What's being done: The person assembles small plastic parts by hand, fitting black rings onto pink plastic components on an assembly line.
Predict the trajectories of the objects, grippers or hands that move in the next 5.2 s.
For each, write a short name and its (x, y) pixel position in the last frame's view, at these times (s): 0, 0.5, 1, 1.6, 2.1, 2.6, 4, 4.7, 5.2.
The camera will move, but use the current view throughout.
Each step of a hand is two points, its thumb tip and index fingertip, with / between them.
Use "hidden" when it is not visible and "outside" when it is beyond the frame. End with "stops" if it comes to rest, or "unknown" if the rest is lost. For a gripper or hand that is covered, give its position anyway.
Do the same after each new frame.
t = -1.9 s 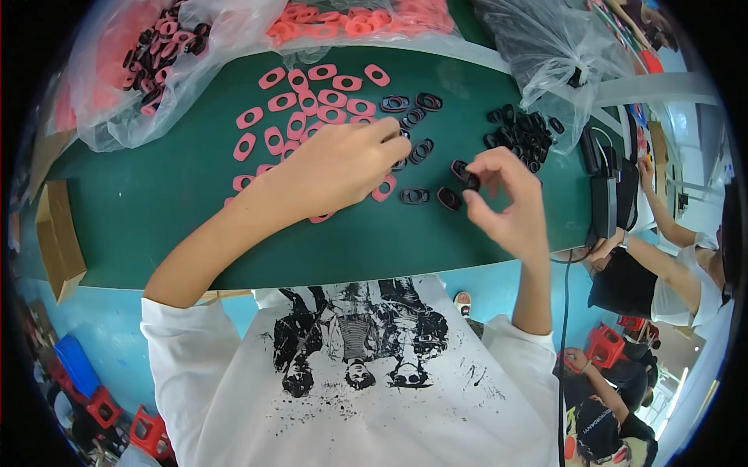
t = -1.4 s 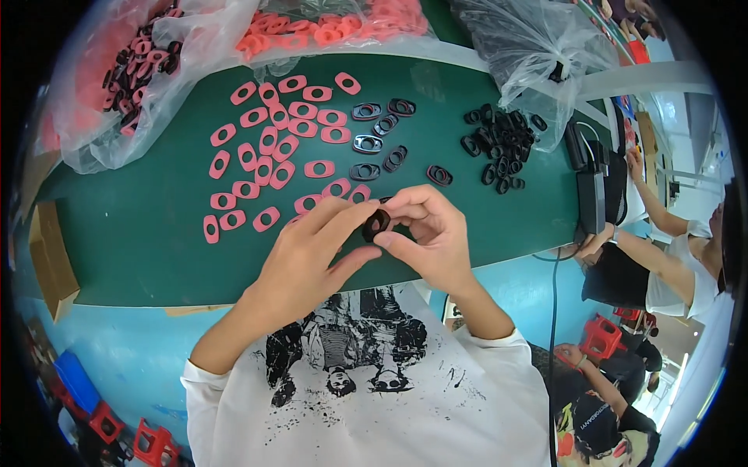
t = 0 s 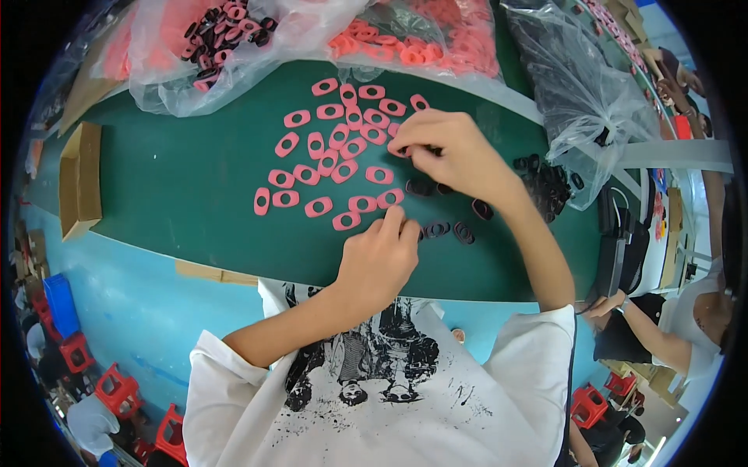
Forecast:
stack of black and pink parts: hidden hidden hidden hidden hidden hidden (380, 251) (387, 265) (390, 266)
left hand: (403, 245)/(404, 233) (403, 248)/(403, 227) (404, 248)/(409, 225) (401, 241)/(404, 218) (407, 242)/(410, 222) (405, 242)/(406, 222) (378, 265)/(376, 242) (373, 274)/(382, 255) (378, 274)/(387, 258)
right hand: (416, 148)/(393, 140) (387, 165)/(388, 154) (389, 177)/(386, 162) (389, 169)/(387, 158) (394, 171)/(399, 166) (388, 170)/(393, 165) (398, 163)/(401, 144) (389, 171)/(397, 157) (402, 174)/(405, 162)

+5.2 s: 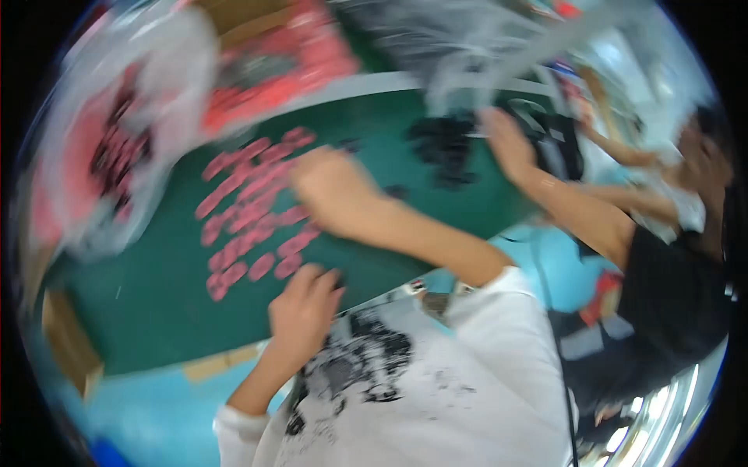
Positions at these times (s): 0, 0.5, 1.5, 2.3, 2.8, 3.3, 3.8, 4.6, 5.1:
stack of black and pink parts: (339, 281) (349, 265) hidden (310, 150) (314, 167) (319, 154) (200, 131) (74, 126) hidden
stack of black and pink parts: hidden (413, 216) (343, 198) (343, 199) (341, 200) (364, 124) (359, 121) (101, 88) hidden
black oval assembled part: (287, 192) (287, 192) (320, 191) hidden hidden hidden hidden hidden hidden
left hand: (334, 293)/(332, 277) (348, 276)/(343, 253) (305, 223)/(314, 204) (302, 176)/(319, 154) (308, 191)/(320, 174) (322, 165)/(326, 145) (323, 161)/(316, 141) (80, 118)/(79, 115) (158, 116)/(154, 100)
right hand: (307, 202)/(304, 190) (416, 222)/(420, 215) (353, 211)/(355, 201) (354, 206)/(352, 198) (350, 209)/(348, 199) (352, 145)/(359, 132) (346, 133)/(357, 116) (89, 107)/(93, 97) (179, 118)/(173, 91)

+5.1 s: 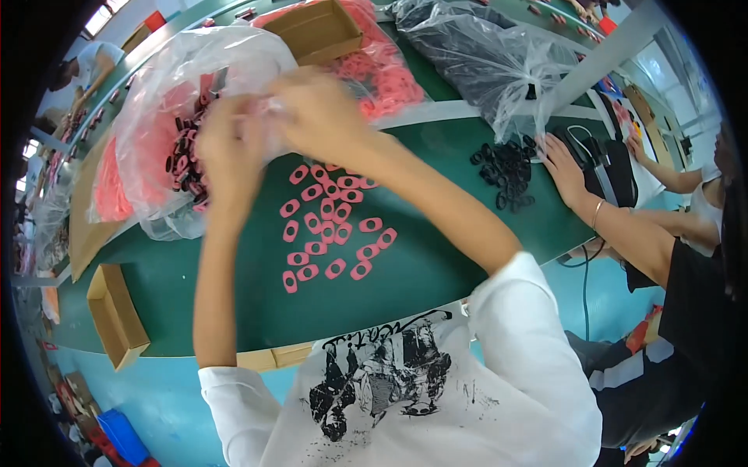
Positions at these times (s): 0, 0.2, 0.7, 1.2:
pile of black rings: (505, 169) (479, 157) (447, 174) (453, 176)
left hand: (254, 114)/(249, 100) (460, 159)/(463, 128) (443, 188)/(441, 145) (433, 197)/(439, 168)
right hand: (274, 120)/(269, 95) (479, 146)/(500, 116) (452, 193)/(456, 154) (476, 211)/(479, 186)

